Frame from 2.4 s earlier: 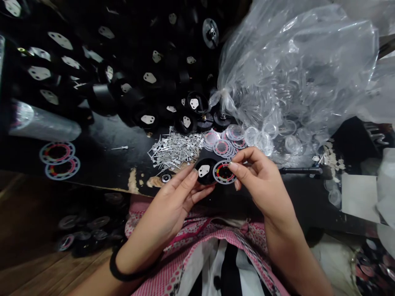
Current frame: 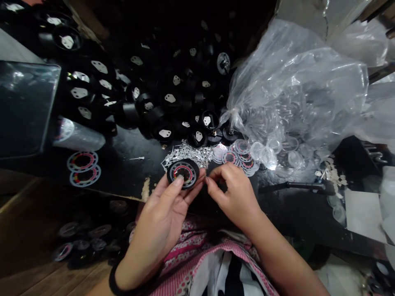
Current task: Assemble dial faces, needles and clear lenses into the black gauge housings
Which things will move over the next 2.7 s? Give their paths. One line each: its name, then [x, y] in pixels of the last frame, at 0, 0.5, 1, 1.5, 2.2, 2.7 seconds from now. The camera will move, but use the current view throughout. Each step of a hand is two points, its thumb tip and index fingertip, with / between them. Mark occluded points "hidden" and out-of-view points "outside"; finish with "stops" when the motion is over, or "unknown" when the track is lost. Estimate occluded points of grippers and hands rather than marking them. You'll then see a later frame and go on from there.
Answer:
black round gauge housing: [183, 173] [209, 178] [207, 184] [219, 187] [232, 190] [232, 190]
round dial face with red markings: [183, 174] [210, 180] hidden hidden [232, 189] [232, 189]
small white gauge needle: hidden [211, 184] [207, 192] [220, 190] [232, 188] [232, 189]
long black hand tool: [288, 185] [288, 185] [288, 185] [288, 184] [244, 190] [246, 194]
left hand: [184, 172]/[188, 168] [211, 184]/[208, 171] [211, 190]/[209, 178] unknown
right hand: [208, 179]/[211, 184] [219, 182]/[217, 189] [218, 189]/[222, 202] [284, 184]/[286, 191] [260, 187]/[250, 197] [248, 206]/[245, 223]

